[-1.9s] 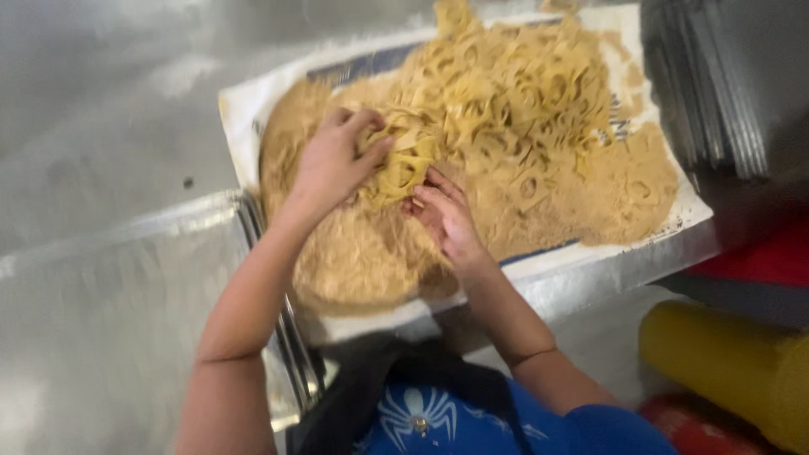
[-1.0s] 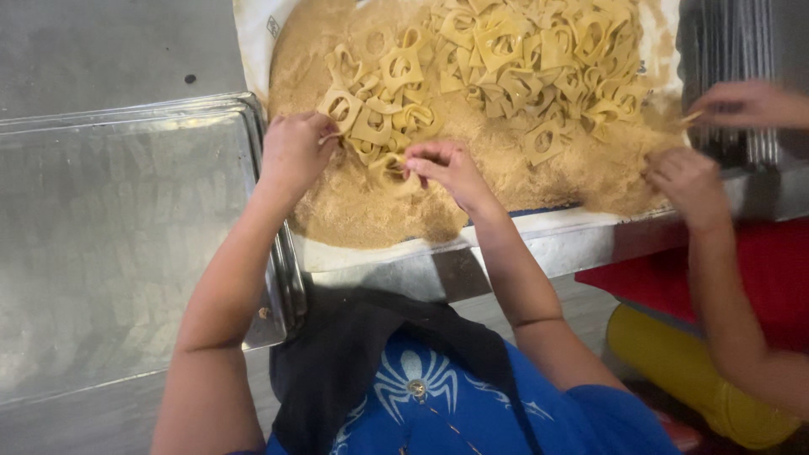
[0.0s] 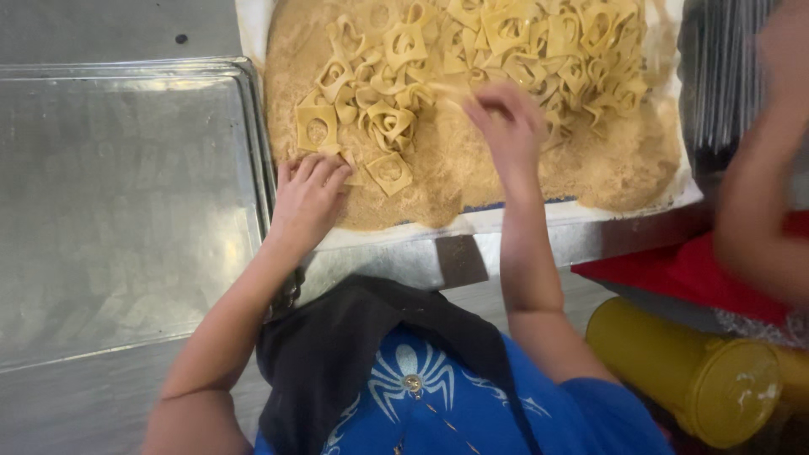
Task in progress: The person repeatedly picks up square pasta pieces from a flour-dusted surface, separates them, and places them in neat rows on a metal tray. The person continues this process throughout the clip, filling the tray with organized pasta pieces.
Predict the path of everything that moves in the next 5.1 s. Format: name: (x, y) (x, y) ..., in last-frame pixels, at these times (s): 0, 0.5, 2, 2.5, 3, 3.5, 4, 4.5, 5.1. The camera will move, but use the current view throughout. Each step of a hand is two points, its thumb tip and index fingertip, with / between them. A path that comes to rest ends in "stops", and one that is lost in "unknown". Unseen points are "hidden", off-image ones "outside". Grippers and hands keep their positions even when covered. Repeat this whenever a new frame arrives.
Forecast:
small stack of pasta squares: (341, 173) (337, 176) (354, 165) (354, 153) (340, 126) (361, 138) (362, 135) (378, 149) (343, 94)
thick stack of pasta squares: (455, 91) (425, 96) (439, 146) (462, 117) (420, 171) (451, 146) (456, 145) (460, 127) (430, 127)
left hand: (341, 197)/(348, 172) (348, 172)/(333, 173) (356, 182)/(352, 176) (364, 181)/(368, 157) (347, 142)/(333, 100) (367, 161)/(356, 114) (366, 163)/(381, 134) (381, 173)/(382, 138) (352, 109)/(341, 62)
right hand: (466, 107)/(475, 99) (431, 119)/(430, 108) (448, 163)/(437, 146) (453, 134)/(462, 120) (424, 182)/(420, 166) (464, 129)/(468, 121) (463, 136)/(476, 120) (457, 134)/(468, 118) (433, 134)/(436, 118)

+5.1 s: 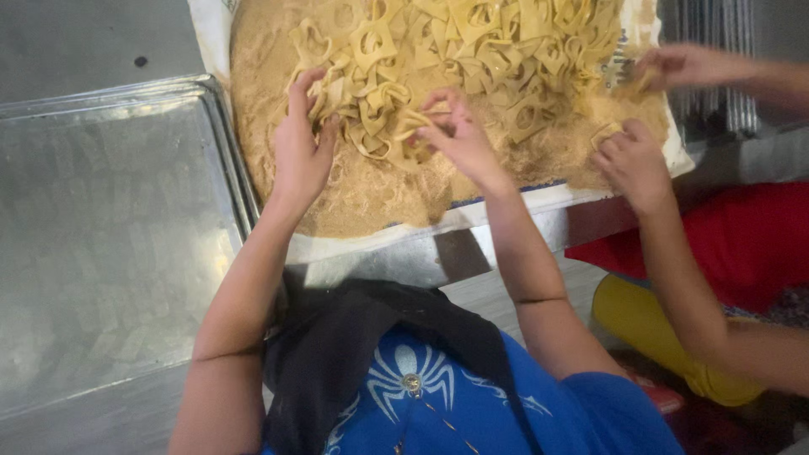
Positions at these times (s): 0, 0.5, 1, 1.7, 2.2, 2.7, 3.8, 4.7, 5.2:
small stack of pasta squares: (322, 101) (301, 69) (327, 26) (307, 38) (331, 120) (330, 114) (375, 102) (318, 43) (328, 59)
thick stack of pasta squares: (418, 124) (416, 159) (397, 37) (424, 119) (413, 156) (408, 162) (440, 126) (433, 110) (390, 50)
left hand: (333, 115)/(315, 69) (310, 81)/(296, 36) (327, 44)/(329, 3) (326, 60)/(319, 25) (340, 132)/(336, 108) (341, 134)/(338, 99) (388, 125)/(389, 81) (335, 58)/outside (352, 86)/(367, 46)
right hand: (422, 131)/(425, 115) (415, 183)/(412, 151) (414, 64)/(394, 38) (421, 121)/(430, 100) (411, 159)/(421, 132) (409, 178)/(407, 153) (433, 115)/(448, 107) (439, 111)/(447, 87) (389, 64)/(379, 30)

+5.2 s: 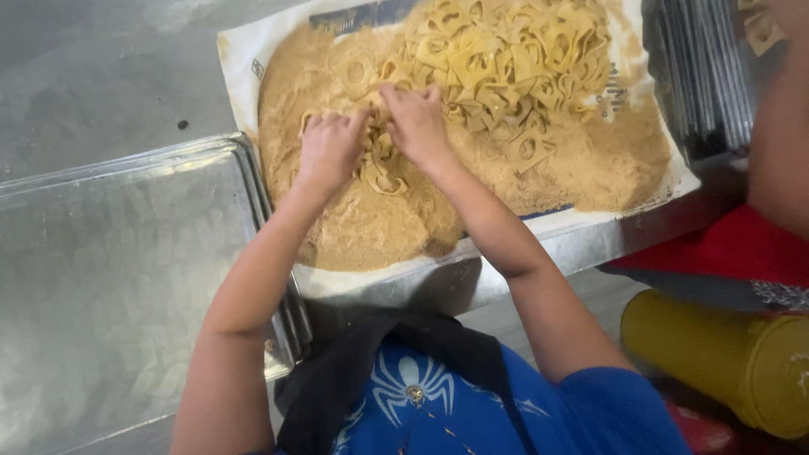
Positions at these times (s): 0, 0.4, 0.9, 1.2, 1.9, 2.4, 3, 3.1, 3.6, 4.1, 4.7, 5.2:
small stack of pasta squares: (331, 123) (343, 159) (333, 176) (335, 175) (344, 207) (338, 165) (346, 195) (333, 184) (261, 204) (250, 235) (273, 189) (278, 243)
thick stack of pasta squares: (389, 107) (423, 161) (421, 189) (414, 181) (387, 195) (396, 146) (391, 189) (392, 190) (338, 166) (328, 212) (321, 186) (346, 253)
square pasta piece with hole: hidden hidden hidden hidden hidden hidden hidden hidden hidden hidden (239, 232) (180, 225)
square pasta piece with hole: hidden hidden hidden hidden hidden hidden hidden hidden hidden hidden (285, 225) (213, 228)
left hand: (355, 144)/(367, 109) (356, 178)/(347, 142) (357, 206)/(356, 173) (358, 210)/(355, 175) (348, 228)/(353, 189) (349, 177)/(337, 155) (357, 217)/(368, 185) (356, 207)/(361, 176) (265, 207)/(265, 184) (240, 239)/(239, 215) (269, 184)/(271, 166) (274, 258)/(268, 240)
right hand: (390, 120)/(378, 91) (428, 149)/(436, 122) (420, 207)/(420, 172) (413, 207)/(415, 175) (401, 203)/(386, 170) (399, 167)/(401, 127) (398, 217)/(373, 184) (397, 206)/(382, 168) (352, 155)/(342, 157) (329, 197)/(324, 183) (331, 166)/(312, 156) (357, 247)/(341, 229)

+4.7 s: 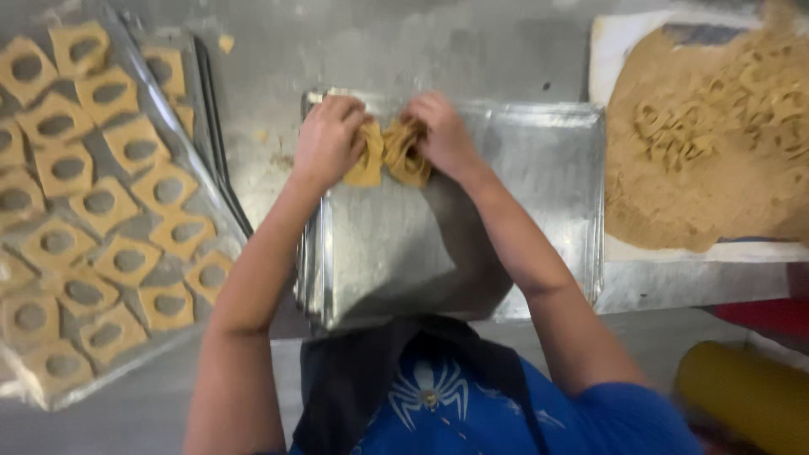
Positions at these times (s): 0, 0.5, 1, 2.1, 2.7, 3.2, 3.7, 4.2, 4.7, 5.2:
small stack of pasta squares: (364, 142) (369, 192) (359, 181) (366, 171) (362, 210) (363, 254) hidden hidden hidden hidden
thick stack of pasta squares: (406, 149) (427, 216) (401, 186) (417, 191) (406, 207) (407, 251) (440, 144) (430, 190) hidden hidden
square pasta piece with hole: (363, 167) (358, 137) stops
square pasta piece with hole: (410, 168) (402, 140) stops
square pasta piece with hole: hidden hidden (362, 204) (364, 184) (363, 166) stops
square pasta piece with hole: hidden hidden (411, 207) (403, 175) stops
square pasta piece with hole: hidden hidden hidden hidden (368, 222) (362, 206) stops
square pasta piece with hole: hidden hidden hidden hidden (407, 230) (400, 210) stops
square pasta piece with hole: hidden hidden hidden hidden hidden hidden (439, 146) (422, 138) (422, 138) (420, 123)
square pasta piece with hole: hidden hidden hidden hidden hidden hidden hidden (430, 193) (427, 175) (427, 175)
left hand: (360, 136)/(369, 118) (361, 207)/(362, 187) (349, 184)/(352, 160) (352, 177)/(357, 169) (354, 209)/(355, 205) (365, 245)/(364, 230) (365, 232)/(372, 218) (395, 248)/(400, 230) (385, 221)/(391, 209) (415, 224)/(428, 216)
right hand: (419, 131)/(406, 117) (437, 213)/(429, 192) (419, 177)/(406, 159) (430, 194)/(419, 179) (422, 205)/(411, 190) (421, 239)/(408, 227) (446, 123)/(446, 108) (438, 176)/(442, 167) (429, 226)/(429, 205) (434, 123)/(430, 110)

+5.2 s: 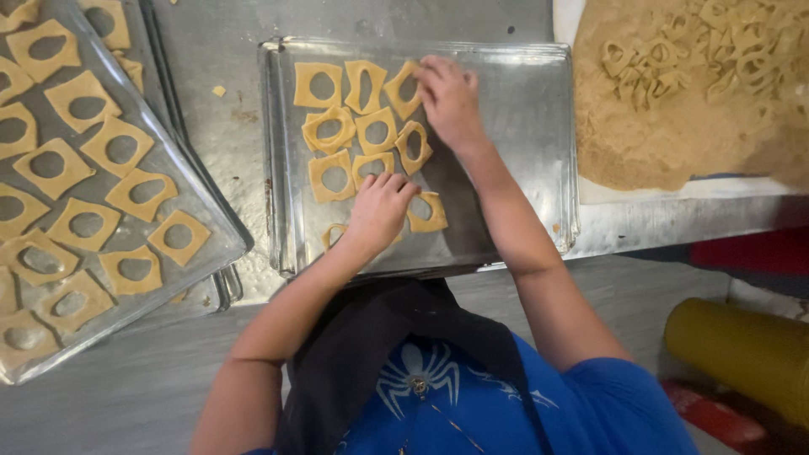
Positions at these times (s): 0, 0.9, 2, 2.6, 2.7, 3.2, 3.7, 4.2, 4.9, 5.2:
square pasta piece with hole: (329, 129) (314, 142) (305, 109) (305, 109) (305, 109) (305, 109) hidden hidden hidden hidden
square pasta piece with hole: (404, 88) (192, 48) stops
square pasta piece with hole: (412, 147) (403, 144) (182, 118) stops
square pasta piece with hole: hidden hidden (405, 239) (193, 226) stops
small bunch of pasta squares: hidden hidden hidden hidden hidden hidden (424, 49) (421, 106) stops
small bunch of pasta squares: hidden hidden hidden hidden hidden (471, 68) (462, 88) (461, 120) (475, 113) (476, 115)
left hand: (405, 199)/(418, 189) (340, 161)/(342, 148) (346, 179)/(342, 153) (369, 157)/(364, 130) (365, 147)/(357, 122) (435, 71)/(446, 42) (423, 32)/(427, 17) (418, 143)/(433, 117) (422, 138)/(424, 124) (420, 105)/(421, 95)
right hand: (421, 88)/(415, 74) (399, 122)/(404, 113) (401, 233)/(398, 226) (406, 188)/(410, 179) (429, 160)/(434, 152) (469, 81)/(479, 56) (483, 95)/(491, 86) (475, 146)/(476, 130) (483, 148)/(481, 130) (483, 141)/(484, 129)

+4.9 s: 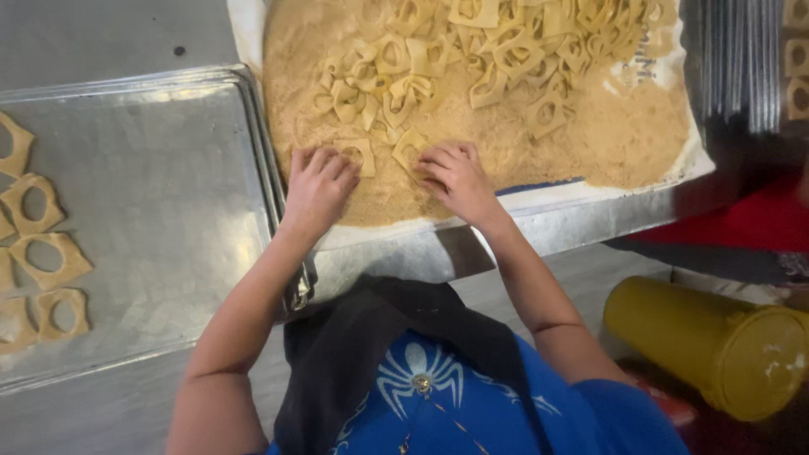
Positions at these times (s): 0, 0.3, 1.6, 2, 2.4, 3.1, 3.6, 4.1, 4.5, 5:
small bunch of pasta squares: (353, 157) (353, 151) (349, 157) (335, 156) (355, 38) (409, 28) (409, 37) (329, 126) (335, 149) (346, 157)
small bunch of pasta squares: (411, 152) (415, 152) (414, 150) (412, 160) (423, 56) (473, 112) (481, 109) (415, 95) (440, 129) (420, 174)
left hand: (357, 181)/(357, 167) (350, 148)/(350, 138) (343, 152)/(350, 131) (344, 178)/(350, 140) (348, 58)/(358, 16) (396, 41)/outside (413, 53)/(419, 25) (334, 138)/(334, 111) (335, 172)/(336, 132) (345, 178)/(353, 143)
right hand: (423, 186)/(419, 168) (424, 178)/(424, 166) (423, 145)/(433, 127) (416, 155)/(418, 139) (426, 55)/(443, 37) (455, 115)/(458, 118) (463, 126)/(478, 117) (418, 105)/(419, 91) (432, 144)/(441, 138) (415, 191)/(417, 177)

